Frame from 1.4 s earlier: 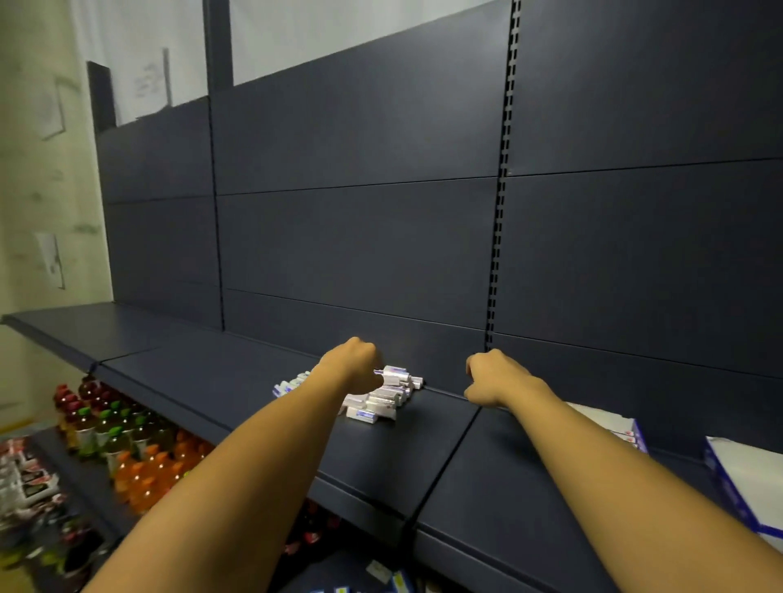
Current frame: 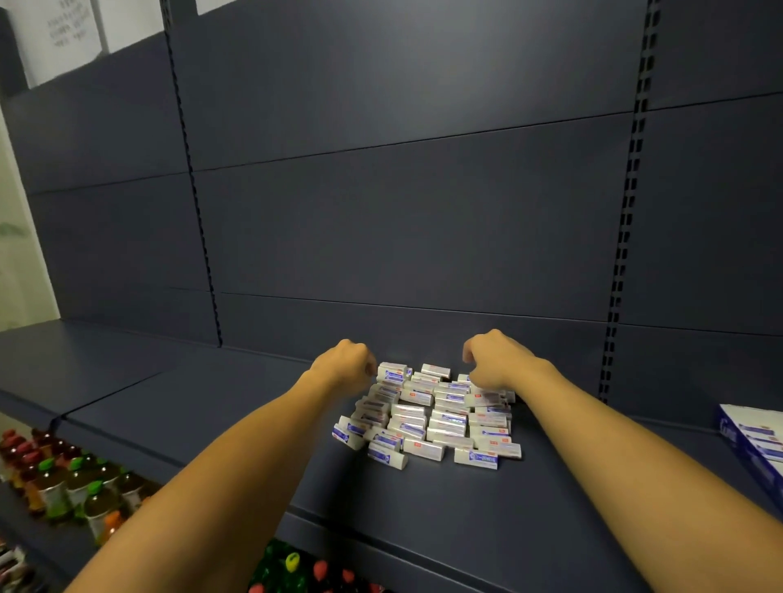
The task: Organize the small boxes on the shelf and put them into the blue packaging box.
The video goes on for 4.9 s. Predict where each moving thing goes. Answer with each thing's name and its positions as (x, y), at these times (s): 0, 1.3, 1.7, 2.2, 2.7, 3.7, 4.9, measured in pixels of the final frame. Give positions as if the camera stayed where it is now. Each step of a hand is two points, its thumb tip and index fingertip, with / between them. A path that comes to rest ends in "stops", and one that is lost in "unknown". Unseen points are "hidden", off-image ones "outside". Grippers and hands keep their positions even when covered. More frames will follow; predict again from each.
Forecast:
small white and blue box: hidden (372, 393) (364, 383) (387, 359) (463, 368) (665, 429) outside
small white and blue box: hidden (412, 386) (410, 385) (434, 368) (517, 383) outside outside
left hand: (365, 373)/(372, 375) (359, 392)/(365, 387) (354, 382)/(360, 378) (378, 361)/(382, 357) (453, 371)/(455, 365) (644, 427)/(653, 420) (764, 402)/(770, 401)
right hand: (482, 374)/(470, 364) (417, 385)/(422, 386) (417, 386)/(415, 380) (437, 381)/(438, 371) (518, 394)/(522, 384) outside outside

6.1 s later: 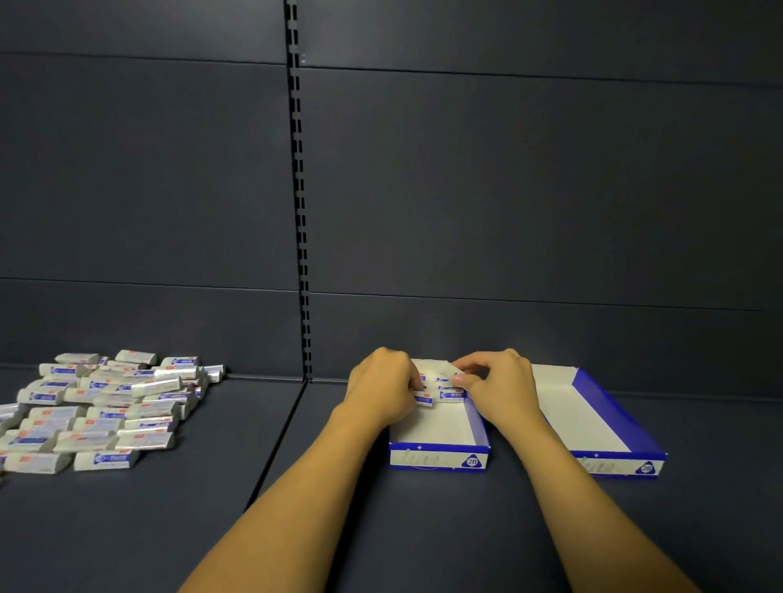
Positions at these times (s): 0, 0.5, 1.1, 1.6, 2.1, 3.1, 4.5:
small white and blue box: (422, 400) (417, 402) (416, 406) (415, 404) (416, 405) hidden (410, 421)
small white and blue box: (450, 372) (445, 381) (443, 392) (439, 403) (438, 404) hidden (444, 422)
left hand: (410, 389)/(417, 382) (410, 388)/(408, 377) (410, 388)/(407, 375) (410, 392)/(404, 381) (411, 393)/(404, 382) (212, 380)/(212, 373) outside
right hand: (454, 371)/(458, 362) (449, 379)/(451, 367) (441, 389)/(442, 374) (437, 399)/(442, 385) (435, 403)/(447, 392) (385, 372)/(378, 359) (156, 350)/(159, 343)

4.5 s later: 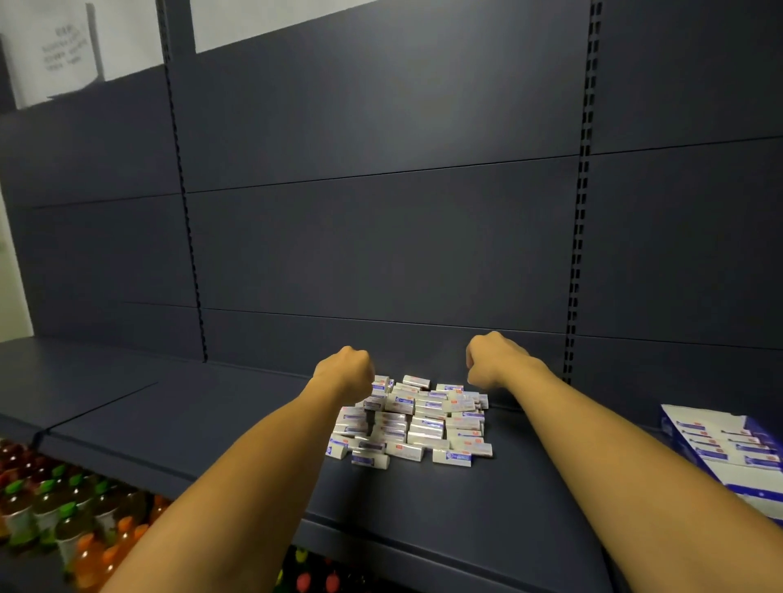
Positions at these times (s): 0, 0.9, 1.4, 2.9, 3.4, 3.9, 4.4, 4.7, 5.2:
small white and blue box: hidden (379, 384) (374, 379) (504, 390) (619, 448) (672, 426) (720, 407) (718, 412) (728, 439)
small white and blue box: hidden (439, 386) (426, 392) (610, 422) outside outside outside outside (741, 412)
left hand: (356, 382)/(361, 387) (370, 380)/(376, 379) (365, 373)/(371, 374) (490, 382)/(495, 383) (591, 435)/(593, 433) (689, 441)/(675, 427) (703, 401)/(696, 396) (702, 407)/(695, 404) (714, 433)/(709, 428)
right hand: (481, 374)/(474, 369) (445, 383)/(441, 378) (440, 393)/(434, 388) (643, 432)/(644, 428) outside outside outside outside (742, 419)/(745, 413)

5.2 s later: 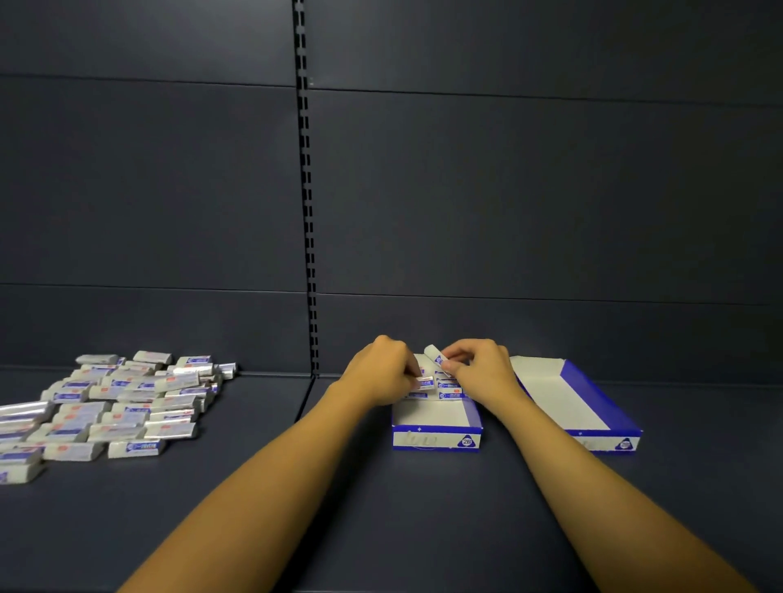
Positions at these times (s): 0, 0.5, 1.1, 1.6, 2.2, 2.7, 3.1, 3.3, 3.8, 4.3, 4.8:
small white and blue box: (422, 383) (419, 398) (419, 402) (419, 402) (418, 402) (418, 402) (416, 408) stops
small white and blue box: (437, 357) (442, 346) (439, 349) (441, 396) (440, 403) (439, 403) (450, 405) stops
left hand: (414, 379)/(416, 373) (409, 389)/(412, 382) (412, 390)/(410, 382) (412, 392)/(409, 379) (412, 392)/(408, 380) (410, 391)/(407, 383) (397, 370)/(401, 366) (354, 355)/(361, 359) (234, 380)/(234, 379) (30, 411)/(63, 393) outside
right hand: (439, 363)/(441, 357) (443, 351)/(447, 345) (439, 353)/(442, 345) (445, 392)/(441, 383) (441, 399)/(442, 388) (441, 398)/(444, 394) (457, 367)/(453, 359) (455, 357)/(452, 347) (392, 375)/(393, 373) (270, 391)/(267, 390) (150, 423)/(159, 412)

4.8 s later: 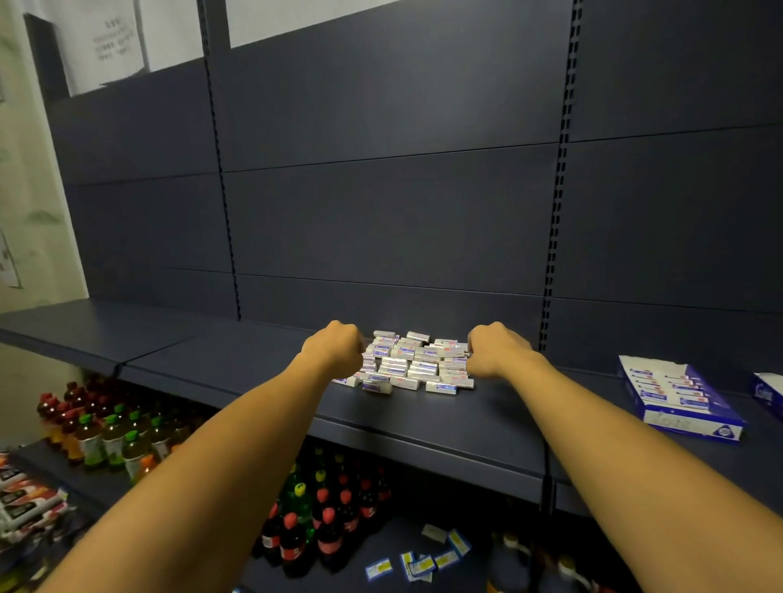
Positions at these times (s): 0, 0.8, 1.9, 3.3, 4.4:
small white and blue box: hidden hidden (352, 336) (396, 329) (561, 386)
small white and blue box: hidden hidden (380, 341) (446, 335) (680, 429)
left hand: (346, 354)/(357, 355) (368, 339)/(374, 339) (343, 332)/(351, 332) (381, 323)/(391, 327) (540, 375)/(551, 378)
right hand: (480, 362)/(478, 359) (435, 324)/(430, 322) (383, 344)/(384, 340) (454, 335)/(454, 332) (690, 434)/(710, 419)

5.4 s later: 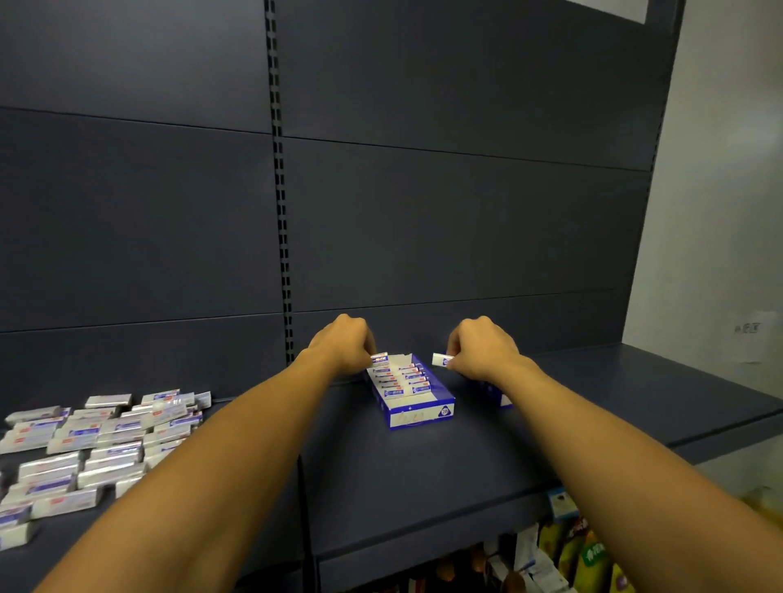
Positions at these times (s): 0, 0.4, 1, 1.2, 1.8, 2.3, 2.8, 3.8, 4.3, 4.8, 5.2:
small white and blue box: (378, 358) (382, 367) (396, 386) (395, 390) (397, 398) stops
small white and blue box: (443, 361) (421, 363) (408, 368) (405, 368) (410, 378) (414, 395) (414, 397) (423, 392) stops
left hand: (367, 360)/(368, 358) (375, 369)/(375, 366) (388, 386)/(391, 382) (385, 390)/(391, 384) (389, 393)/(388, 388) (389, 392)/(388, 387) (390, 395)/(390, 386) (295, 369)/(296, 373) (131, 426)/(133, 410) outside outside
right hand: (454, 360)/(451, 361) (428, 366)/(426, 363) (407, 371)/(411, 364) (405, 372)/(408, 366) (412, 380)/(413, 371) (417, 392)/(415, 381) (416, 396)/(418, 388) (388, 366)/(383, 353) (318, 379)/(303, 369) (181, 416)/(172, 408) (139, 409)/(135, 398)

